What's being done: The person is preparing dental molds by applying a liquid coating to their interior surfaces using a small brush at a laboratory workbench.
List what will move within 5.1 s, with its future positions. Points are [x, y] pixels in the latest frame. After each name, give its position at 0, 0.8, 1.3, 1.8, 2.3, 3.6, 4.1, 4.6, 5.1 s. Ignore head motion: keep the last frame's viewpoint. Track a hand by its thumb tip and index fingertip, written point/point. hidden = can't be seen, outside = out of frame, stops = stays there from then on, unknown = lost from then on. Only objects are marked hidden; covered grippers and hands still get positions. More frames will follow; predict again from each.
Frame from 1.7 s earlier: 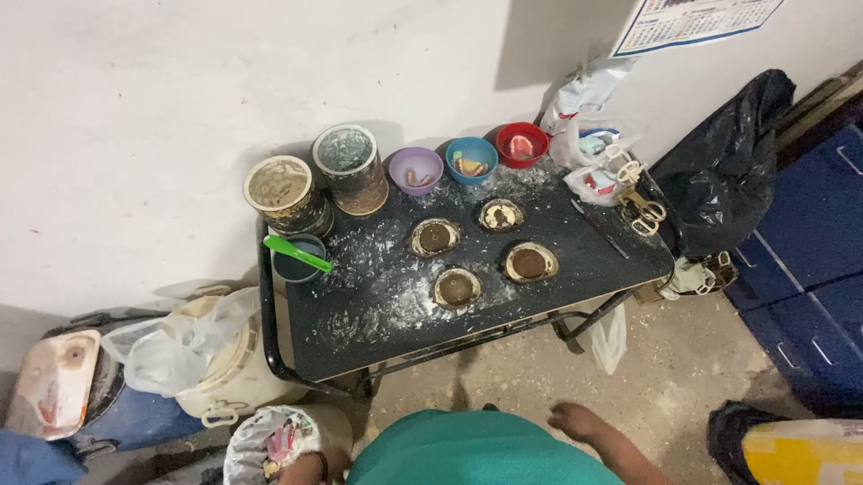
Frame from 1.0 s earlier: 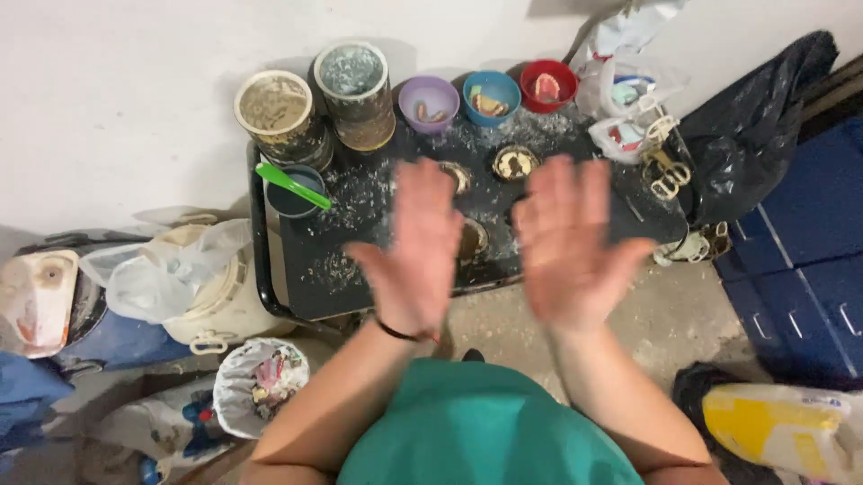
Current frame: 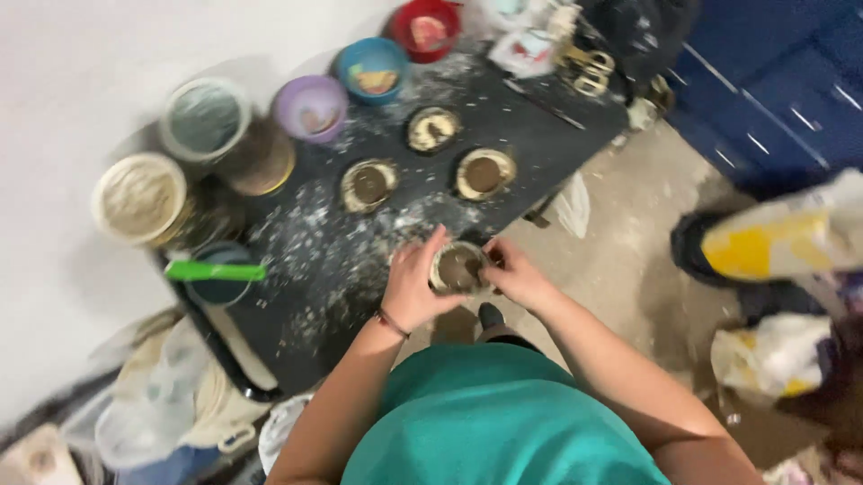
round metal dental flask mold with brown center: [460, 268] [700, 26] [685, 9] outside [535, 194] [389, 247] stops
oval metal dental flask mold with brown center: [484, 174] [484, 174] [484, 174] [484, 174] [484, 174] [593, 151] [677, 17] [650, 33] [654, 46]
left hand: [466, 300]/[444, 224] [631, 219]/[643, 178] [641, 191]/[642, 157] [634, 181]/[629, 151] [548, 226]/[524, 152] [588, 183]/[605, 97] [651, 143]/[672, 100] [646, 186]/[657, 153] [641, 150]/[651, 117]
right hand: [485, 271]/[483, 256] [702, 63]/[695, 39] [668, 23]/outside [683, 4]/outside [534, 202]/[510, 146] [607, 135]/[601, 112] [698, 18]/outside [676, 37]/outside [678, 37]/[694, 1]

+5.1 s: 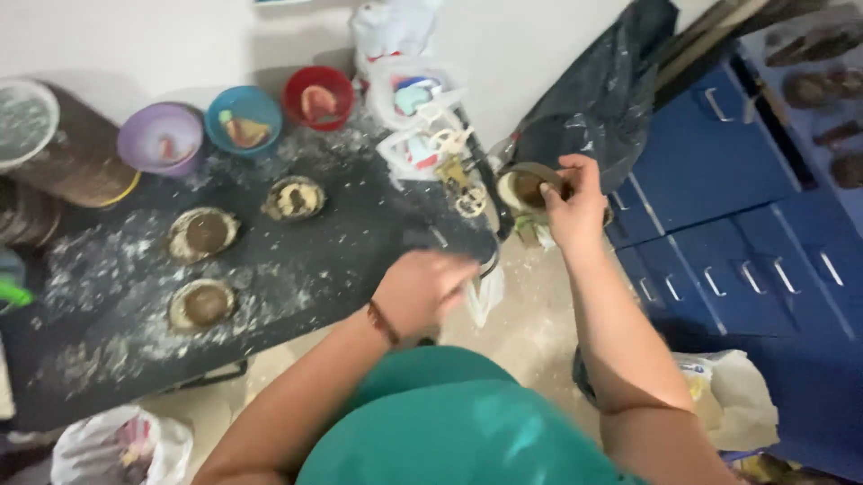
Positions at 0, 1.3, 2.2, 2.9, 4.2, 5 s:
oval metal dental flask mold with brown center: [530, 187] [328, 261] stops
metal dental flask mold with brown center: [202, 234] [202, 234] [548, 190] [560, 166] [302, 288] [209, 230]
left hand: [461, 295]/[478, 265] [312, 260]/[284, 206] [457, 282]/[488, 214] [491, 311]/[518, 263] [297, 322]/[259, 255] [217, 258]/[182, 203]
right hand: [546, 189]/[563, 162] [350, 292]/[378, 253] [556, 204]/[565, 158] [591, 179]/[580, 146] [305, 290]/[302, 243] [342, 292]/[364, 256]

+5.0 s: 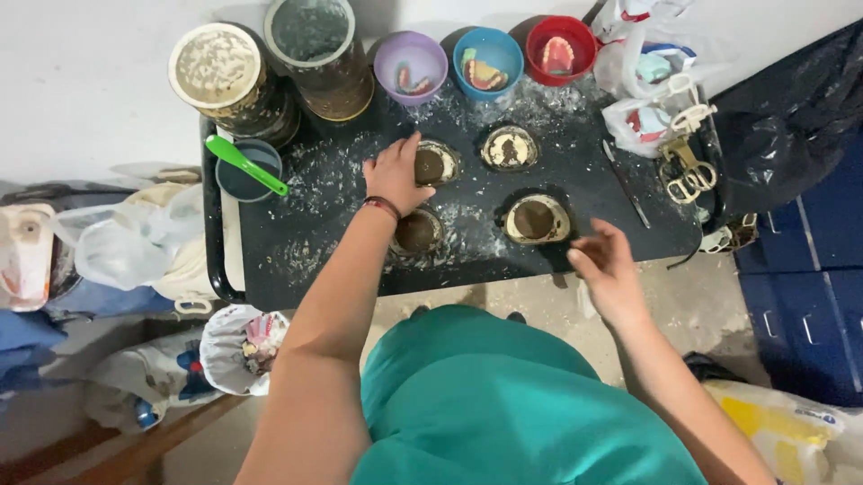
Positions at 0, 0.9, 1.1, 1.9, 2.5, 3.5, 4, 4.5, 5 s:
metal dental flask mold with patchy plaster center: [508, 148] [652, 205] [777, 213] [803, 168] [681, 248] [556, 170] [524, 152] [524, 152] hidden
left hand: [430, 192]/[417, 133] [647, 231]/[689, 165] [704, 242]/[784, 203] [683, 307]/[755, 273] [671, 278]/[737, 204] [561, 203]/[560, 127] [543, 183]/[529, 118] [417, 405]/[401, 388] outside
right hand: [573, 253]/[595, 223] [688, 231]/[684, 208] [762, 210]/[782, 177] [813, 188]/[840, 158] [683, 235]/[690, 187] [639, 226]/[662, 181] [645, 257]/[645, 227] [473, 294]/[479, 311] outside

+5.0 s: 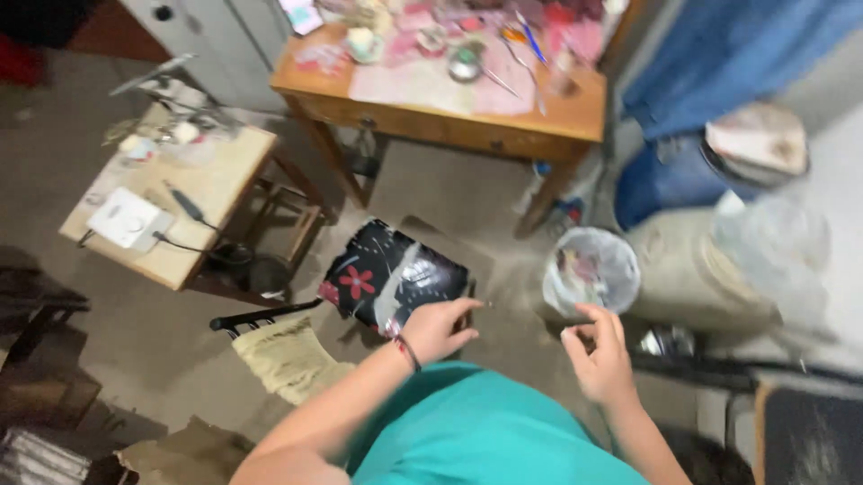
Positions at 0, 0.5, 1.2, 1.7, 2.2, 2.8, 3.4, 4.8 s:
small blue and white cap: hidden hidden outside outside [501, 6] [490, 53] [486, 74] [501, 65]
wooden tool drawer: [496, 143] [496, 143] [496, 143] [496, 143] [505, 133] [503, 160] [502, 136] [502, 136]
left hand: [475, 334]/[481, 306] [488, 204]/[486, 185] outside outside [498, 17]/outside [494, 63]/[490, 41] [485, 82]/[486, 64] [503, 77]/[502, 49]
right hand: [570, 334]/[576, 309] [579, 198]/[574, 179] [628, 139]/[623, 128] [569, 150]/[563, 149] [494, 170]/[496, 152] [498, 171]/[489, 176] [484, 185]/[483, 183] [528, 187]/[524, 185]

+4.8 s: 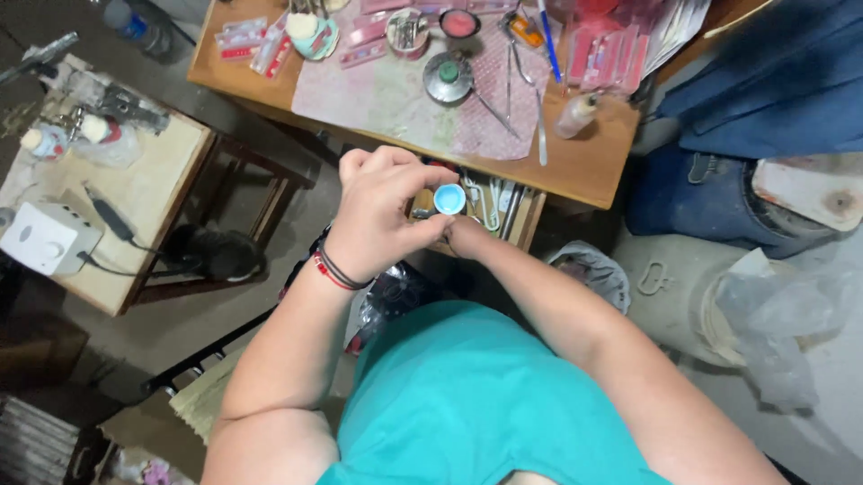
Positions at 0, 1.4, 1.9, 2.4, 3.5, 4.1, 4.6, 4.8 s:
small blue and white cap: [449, 199] [448, 218] [512, 222] [657, 343] outside outside outside outside
thin blue paintbrush: hidden hidden hidden [711, 452] outside outside outside outside
wooden tool drawer: [456, 251] [456, 251] [509, 214] hidden hidden hidden hidden hidden
left hand: [452, 215]/[452, 179] [448, 232]/[449, 204] [501, 235]/[510, 207] [620, 341]/[645, 325] outside outside outside outside
right hand: [501, 260]/[497, 250] [468, 231]/[462, 224] [504, 252]/[495, 237] [694, 421]/[691, 406] outside outside outside outside

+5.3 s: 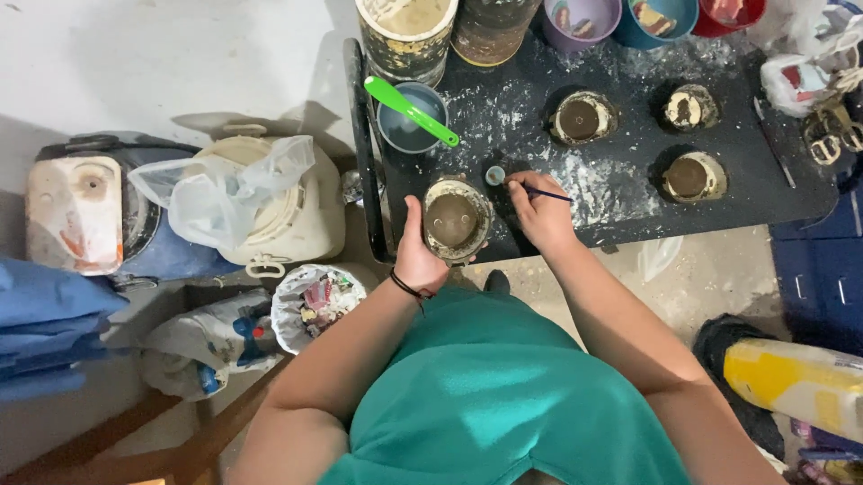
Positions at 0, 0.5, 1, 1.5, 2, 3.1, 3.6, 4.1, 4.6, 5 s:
round metal dental flask mold with brown center: [454, 220] [481, 226] [487, 229] [480, 223] [450, 220] [487, 229] stops
thin blue paintbrush: [535, 190] [545, 229] [567, 246] [560, 262] [534, 186] [556, 219] [554, 259] [561, 256] [555, 261] [563, 243]
left hand: [407, 184]/[469, 198] [443, 198]/[489, 196] [458, 201]/[491, 204] [454, 197]/[485, 194] [423, 201]/[447, 196] [467, 208]/[491, 185] [466, 204]/[500, 196] [464, 200]/[487, 202] [470, 199]/[489, 204] [477, 199]/[490, 197]
right hand: [514, 180]/[510, 179] [506, 219]/[496, 215] [527, 229]/[519, 226] [517, 257]/[508, 261] [512, 180]/[509, 178] [519, 229]/[512, 237] [510, 258]/[504, 268] [516, 255]/[503, 261] [514, 257]/[507, 267] [535, 237]/[525, 232]

